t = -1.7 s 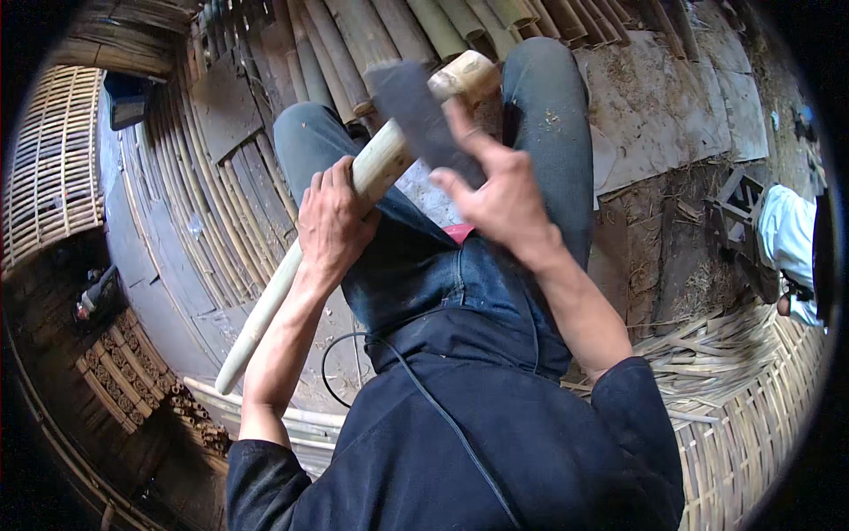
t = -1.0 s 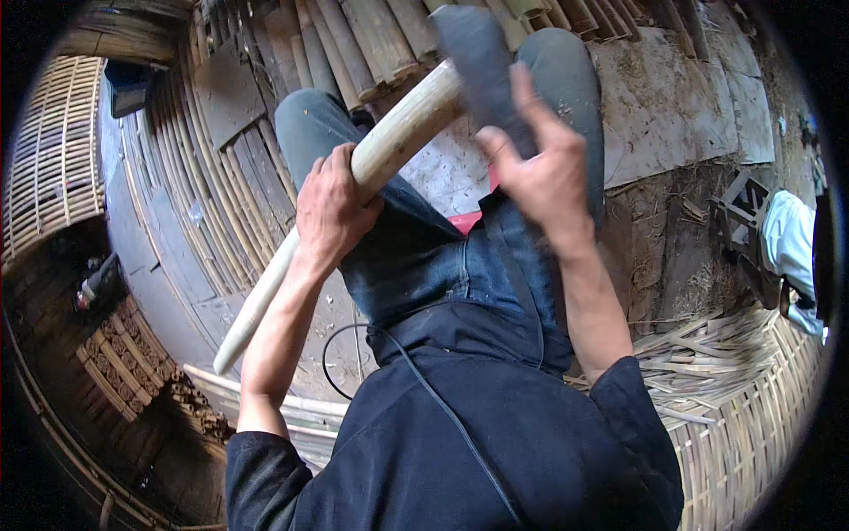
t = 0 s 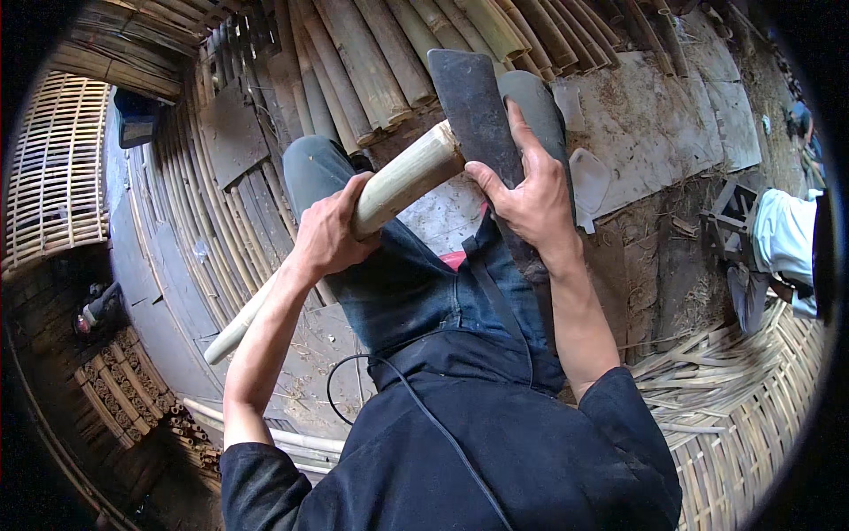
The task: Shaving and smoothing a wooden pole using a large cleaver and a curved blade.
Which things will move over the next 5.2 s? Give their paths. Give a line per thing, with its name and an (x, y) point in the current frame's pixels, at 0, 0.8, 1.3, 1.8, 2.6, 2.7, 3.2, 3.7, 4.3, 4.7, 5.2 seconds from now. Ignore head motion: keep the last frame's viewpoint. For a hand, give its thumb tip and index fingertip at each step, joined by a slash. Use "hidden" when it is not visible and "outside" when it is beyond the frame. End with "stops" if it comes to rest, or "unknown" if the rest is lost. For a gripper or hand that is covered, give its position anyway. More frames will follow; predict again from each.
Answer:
large dark cleaver: (494, 153) (507, 146) (506, 154) (517, 147) (516, 150) (507, 152) (498, 172) (496, 175) (511, 152) (492, 165) (515, 162)
slender pale bamboo pole: (341, 226) (348, 226) (349, 225) (357, 228) (354, 228) (354, 225) (355, 239) (358, 240) (365, 233) (365, 246) (368, 242)
left hand: (375, 234)/(372, 174) (375, 236)/(367, 194) (377, 236)/(368, 196) (379, 236)/(366, 199) (377, 230)/(363, 193) (381, 228)/(365, 187) (392, 243)/(371, 203) (394, 245)/(376, 204) (395, 238)/(381, 187) (395, 241)/(385, 193) (399, 235)/(392, 196)
right hand: (478, 159)/(512, 103) (485, 156)/(522, 91) (473, 172)/(506, 110) (491, 158)/(521, 91) (490, 164)/(525, 97) (493, 166)/(526, 99) (486, 180)/(514, 111) (486, 183)/(512, 115) (495, 164)/(531, 97) (485, 175)/(512, 105) (494, 186)/(526, 117)

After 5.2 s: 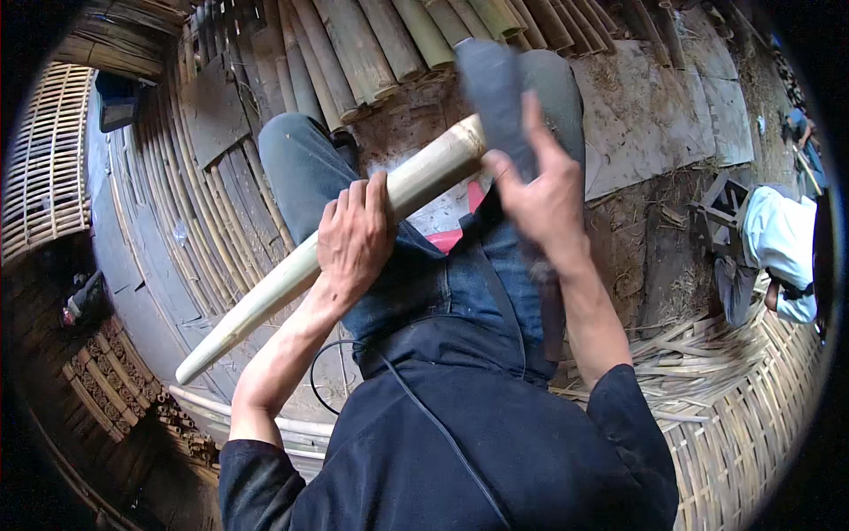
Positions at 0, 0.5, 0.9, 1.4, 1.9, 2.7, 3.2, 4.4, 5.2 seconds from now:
large dark cleaver: (509, 143) (490, 148) (451, 205) (564, 180) (557, 169) (503, 169) (486, 155) (479, 157) (402, 165)
slender pale bamboo pole: (352, 226) (346, 234) (327, 237) (231, 194) (69, 265) (406, 135) (391, 123) (376, 95) (380, 134)
left hand: (385, 218)/(378, 178) (377, 209)/(370, 176) (370, 220)/(363, 175) (258, 199)/(225, 172) unknown
right hand: (487, 168)/(522, 97) (462, 171)/(486, 105) (446, 208)/(470, 136) (551, 174)/(584, 131) (538, 166)/(568, 124) (488, 191)/(528, 123) (472, 174)/(498, 152) (467, 171)/(488, 135) (432, 208)/(394, 163)

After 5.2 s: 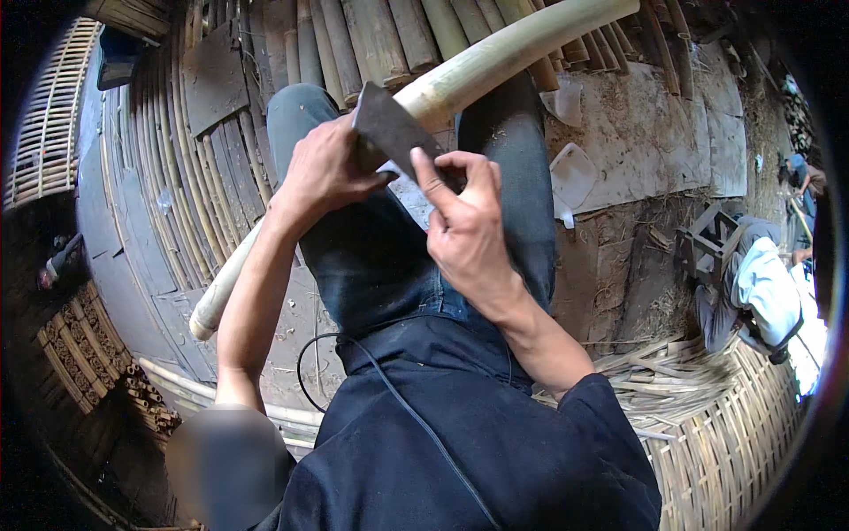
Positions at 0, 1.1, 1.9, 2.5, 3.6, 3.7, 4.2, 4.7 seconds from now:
large dark cleaver: (422, 153) (472, 118) (467, 105) (495, 147) (504, 158) (499, 162) (497, 166) (511, 158)
slender pale bamboo pole: (398, 117) (413, 122) (412, 114) (394, 37) outside (655, 42) stops
thick grooved yellow-green bamboo pole: (515, 9) (515, 9) (515, 9) (515, 9) (515, 9) outside outside outside
left hand: (384, 176)/(379, 120) (335, 197)/(334, 143) (333, 197)/(336, 146) (286, 126)/(287, 69) outside outside outside outside
right hand: (445, 202)/(416, 150) (481, 156)/(448, 100) (471, 147)/(440, 101) (501, 191)/(496, 126) (514, 214)/(509, 154) (515, 211)/(510, 149) (505, 219)/(504, 149) (513, 212)/(517, 144)

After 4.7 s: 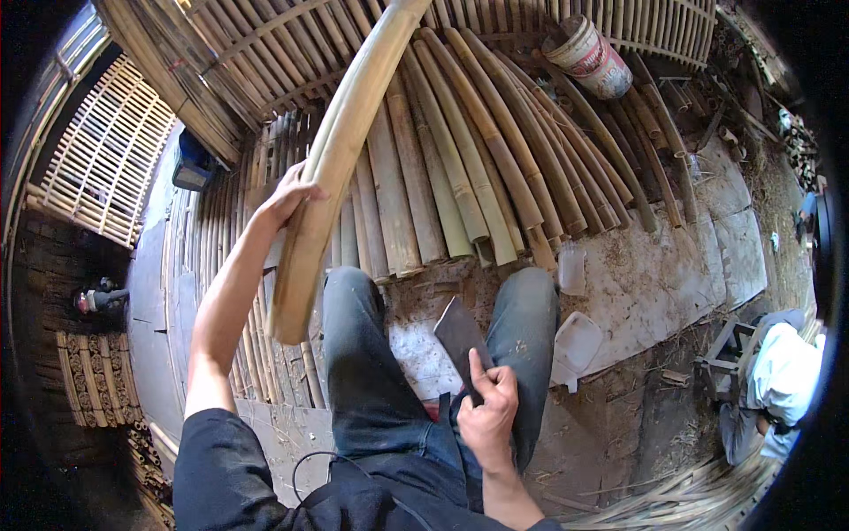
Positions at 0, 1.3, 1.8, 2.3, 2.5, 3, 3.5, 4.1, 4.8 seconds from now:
large dark cleaver: (471, 358) (438, 368) (456, 376) (442, 372) (445, 372) (443, 366) (439, 364) (483, 351) (445, 285)
thick grooved yellow-green bamboo pole: (341, 139) (366, 301) (403, 324) (367, 292) (368, 289) (383, 302) (386, 302) (392, 299) (383, 313)
left hand: (324, 193)/(328, 170) (310, 397)/(299, 341) (317, 416)/(305, 359) (285, 371)/(272, 337) (296, 376)/(277, 330) (298, 374)/(285, 334) (303, 379)/(299, 353) stops
right hand: (473, 398)/(472, 350) (441, 390)/(441, 358) (452, 394)/(455, 361) (441, 388)/(445, 358) (442, 388)/(445, 359) (443, 387)/(443, 357) (442, 387)/(440, 355) (480, 350)/(479, 339) (373, 314)/(342, 311)

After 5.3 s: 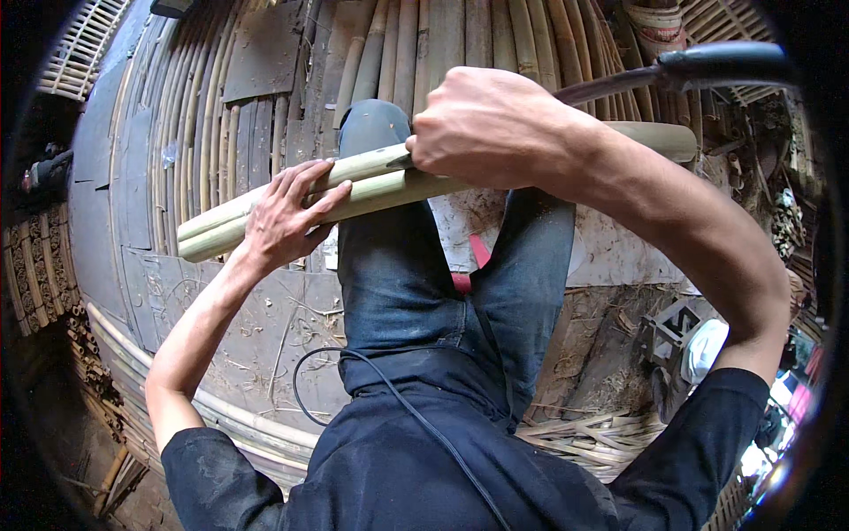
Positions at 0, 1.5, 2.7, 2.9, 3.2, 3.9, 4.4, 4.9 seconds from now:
large dark cleaver: (577, 93) (536, 226) (554, 229) (581, 229) (604, 275) (608, 299) (553, 244) (565, 200)
thick grooved yellow-green bamboo pole: (424, 173) (423, 152) (425, 149) (430, 148) (446, 202) (433, 182) (422, 146) (436, 193)
left hand: (323, 222)/(352, 184) (327, 220)/(338, 159) (323, 209)/(339, 162) (324, 203)/(332, 149) (338, 218)/(367, 152) (263, 233)/(288, 170) (315, 206)/(321, 137) (319, 246)/(322, 184)
right hand: (435, 144)/(449, 138) (453, 209)/(438, 176) (468, 212)/(445, 182) (464, 217)/(476, 212) (509, 260)/(506, 240) (614, 298)/(627, 269) (559, 244)/(581, 217) (556, 204)/(573, 190)

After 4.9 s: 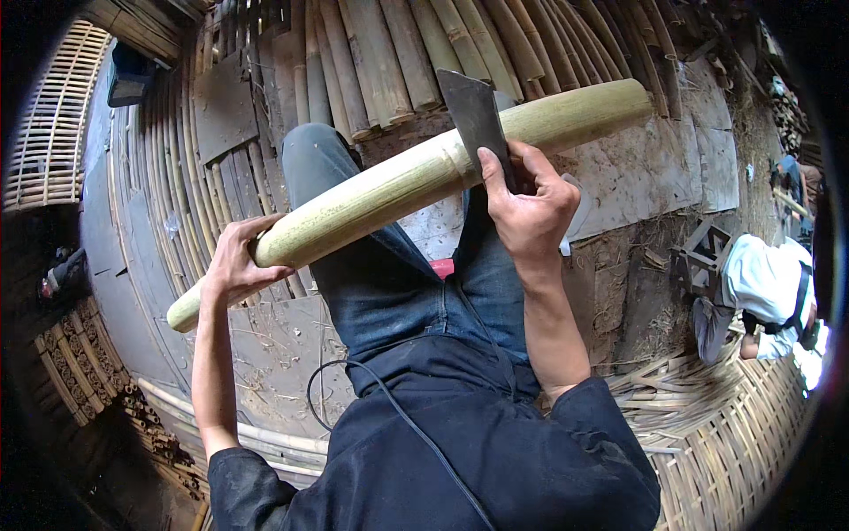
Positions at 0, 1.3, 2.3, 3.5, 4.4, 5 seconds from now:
large dark cleaver: (494, 153) (560, 149) (492, 187) (482, 170) (535, 143) (465, 150)
thick grooved yellow-green bamboo pole: (385, 190) (374, 163) (400, 192) (411, 182) (414, 171) (420, 176)
left hand: (289, 273)/(281, 217) (298, 246)/(300, 172) (313, 259)/(326, 177) (373, 211)/(374, 158) (375, 212)/(370, 155) (388, 222)/(368, 154)
right hand: (484, 160)/(500, 139) (529, 250)/(560, 175) (503, 254)/(520, 199) (475, 209)/(511, 147) (512, 170)/(547, 132) (475, 228)/(470, 180)

